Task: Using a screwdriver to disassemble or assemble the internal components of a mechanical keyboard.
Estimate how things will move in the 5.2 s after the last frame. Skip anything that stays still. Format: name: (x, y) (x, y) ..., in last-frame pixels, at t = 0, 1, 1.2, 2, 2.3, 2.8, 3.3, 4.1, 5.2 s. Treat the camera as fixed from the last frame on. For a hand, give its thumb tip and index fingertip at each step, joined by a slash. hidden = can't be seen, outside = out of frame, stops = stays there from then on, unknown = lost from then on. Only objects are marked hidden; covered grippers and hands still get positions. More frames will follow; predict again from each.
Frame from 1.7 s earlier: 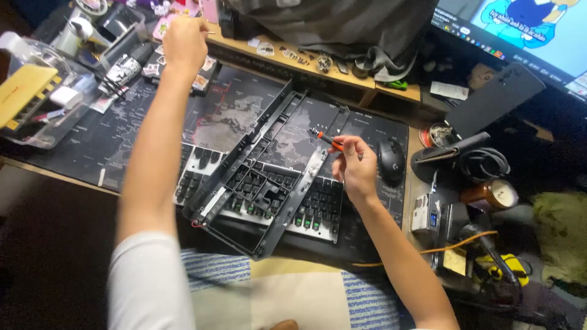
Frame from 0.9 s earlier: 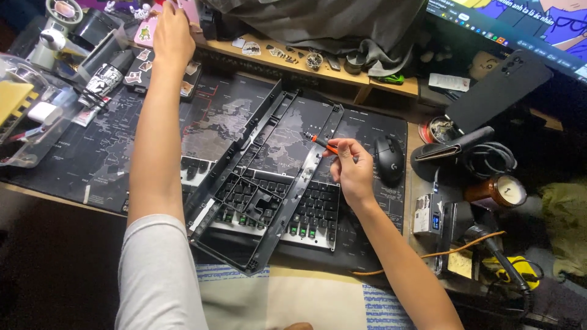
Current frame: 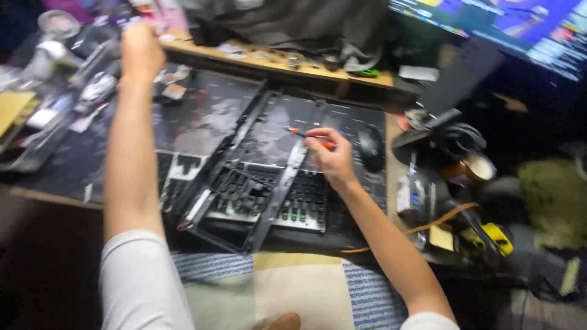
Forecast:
orange and black screwdriver: (314, 138) (312, 137) (308, 137) (304, 145) (304, 146) (307, 145) (309, 143) (306, 141) (301, 143)
left hand: (149, 39)/(155, 38) (166, 36)/(171, 34) (164, 35)/(168, 35) (201, 107)/(194, 106) (200, 113)/(193, 106) (208, 102)/(207, 101) (210, 99)/(206, 97) (159, 34)/(162, 37) (252, 150)/(260, 134)
right hand: (307, 140)/(309, 135) (308, 138)/(308, 134) (304, 142)/(308, 135) (300, 150)/(302, 141) (299, 151)/(302, 142) (305, 149)/(307, 140) (307, 147)/(309, 138) (303, 146)/(305, 141) (302, 148)/(304, 140)

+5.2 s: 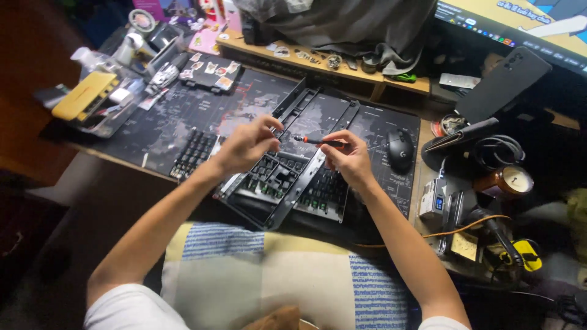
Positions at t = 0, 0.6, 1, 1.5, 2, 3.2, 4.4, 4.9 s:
orange and black screwdriver: (321, 142) (314, 153) (312, 156) (309, 155) (307, 158) (262, 162) (249, 152) (249, 153)
left hand: (275, 144)/(283, 130) (285, 143)/(291, 139) (286, 148)/(291, 142) (281, 146)/(285, 143) (274, 154)/(274, 161) (238, 193)/(235, 160) stops
right hand: (321, 147)/(324, 139) (314, 159)/(314, 149) (312, 160)/(311, 151) (309, 161)/(308, 153) (307, 164)/(307, 153) (259, 167)/(254, 162) (255, 156)/(241, 150) (247, 158)/(245, 158)

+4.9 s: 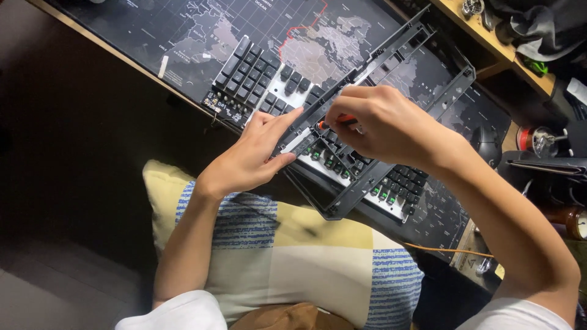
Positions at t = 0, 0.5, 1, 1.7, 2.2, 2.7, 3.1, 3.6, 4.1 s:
orange and black screwdriver: (341, 121) (344, 111) (346, 108) (350, 116) (330, 129) (344, 110) (347, 118) stops
right hand: (335, 126)/(334, 126) (346, 112)/(343, 114) (344, 105)/(344, 109) (352, 117)/(346, 115) (333, 139)/(332, 138) (343, 109)/(342, 115) (344, 119)/(340, 119) (346, 117)/(344, 117) (346, 113)/(345, 119)

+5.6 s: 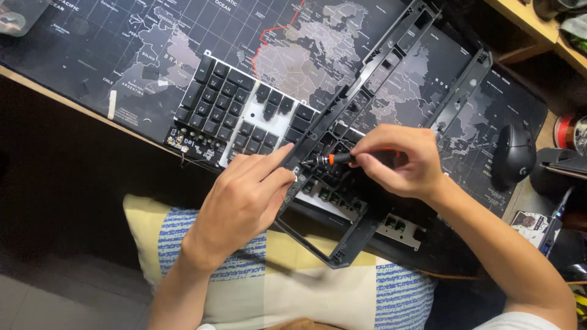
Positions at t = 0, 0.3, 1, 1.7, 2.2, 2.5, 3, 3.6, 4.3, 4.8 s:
orange and black screwdriver: (360, 157) (354, 164) (341, 164) (351, 146) (350, 157) (347, 163) (347, 157) (340, 163) (332, 155) (324, 126)
black plastic keyboard case: (381, 133) (378, 129) (373, 127) (365, 131) (366, 131) (366, 128) (369, 128) (373, 128) (376, 131) (376, 146)
left hand: (284, 181)/(289, 182) (283, 179)/(286, 183) (282, 176)/(282, 183) (282, 176)/(284, 182) (281, 174)/(283, 182) (282, 173)/(281, 184) (282, 174)/(282, 182) (283, 176)/(282, 183) (286, 176)/(288, 177) (283, 180)/(292, 149)
right hand: (359, 156)/(354, 154) (355, 170)/(350, 164) (336, 177)/(332, 153) (350, 154)/(350, 124) (347, 165)/(348, 139) (348, 176)/(346, 150) (346, 169)/(346, 143) (337, 176)/(334, 152) (332, 172)/(321, 146) (318, 137)/(302, 108)

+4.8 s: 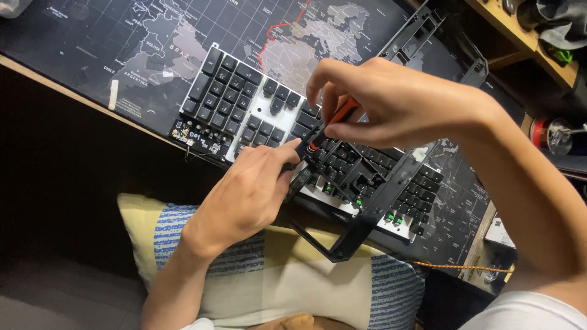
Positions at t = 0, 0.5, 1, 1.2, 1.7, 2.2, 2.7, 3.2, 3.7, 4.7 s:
orange and black screwdriver: (334, 122) (334, 117) (332, 119) (332, 117) (347, 113) (414, 118) (490, 189) (452, 212) (453, 212) (499, 208)
left hand: (290, 175)/(299, 144) (275, 226)/(280, 200) (270, 204)/(272, 200) (269, 202)/(272, 200) (274, 209)/(290, 189) (291, 203)/(298, 179) (295, 207)/(311, 177) (298, 200)/(309, 180) (286, 190)/(299, 179) (327, 254)/(339, 190)
right hand: (328, 132)/(313, 103) (328, 129)/(313, 102) (329, 126)/(317, 102) (330, 126)/(319, 101) (347, 120)/(336, 83) (413, 121)/(423, 85) (492, 193)/(499, 189) (447, 220)/(447, 214) (432, 221)/(440, 209) (486, 210)/(506, 194)

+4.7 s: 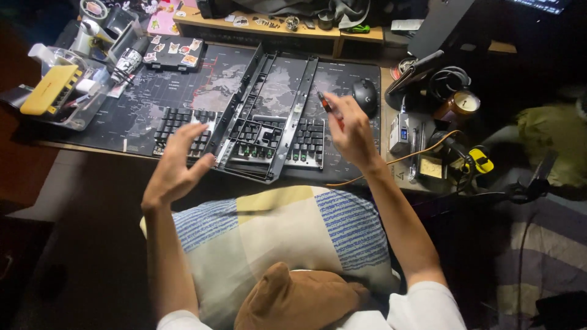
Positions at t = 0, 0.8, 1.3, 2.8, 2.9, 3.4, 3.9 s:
orange and black screwdriver: (331, 110) (363, 71) (357, 79) (331, 97) (326, 100) (309, 105) (303, 107)
left hand: (212, 157)/(209, 126) (289, 34)/(293, 34) (283, 37)/(289, 35) (270, 120)/(276, 115) (273, 122)/(276, 115) (273, 123)/(272, 116) (275, 122)/(271, 117)
right hand: (329, 116)/(323, 98) (365, 71)/(386, 66) (366, 79)/(381, 72) (336, 96)/(372, 73) (329, 100)/(366, 77) (312, 106)/(346, 84) (301, 109)/(336, 88)

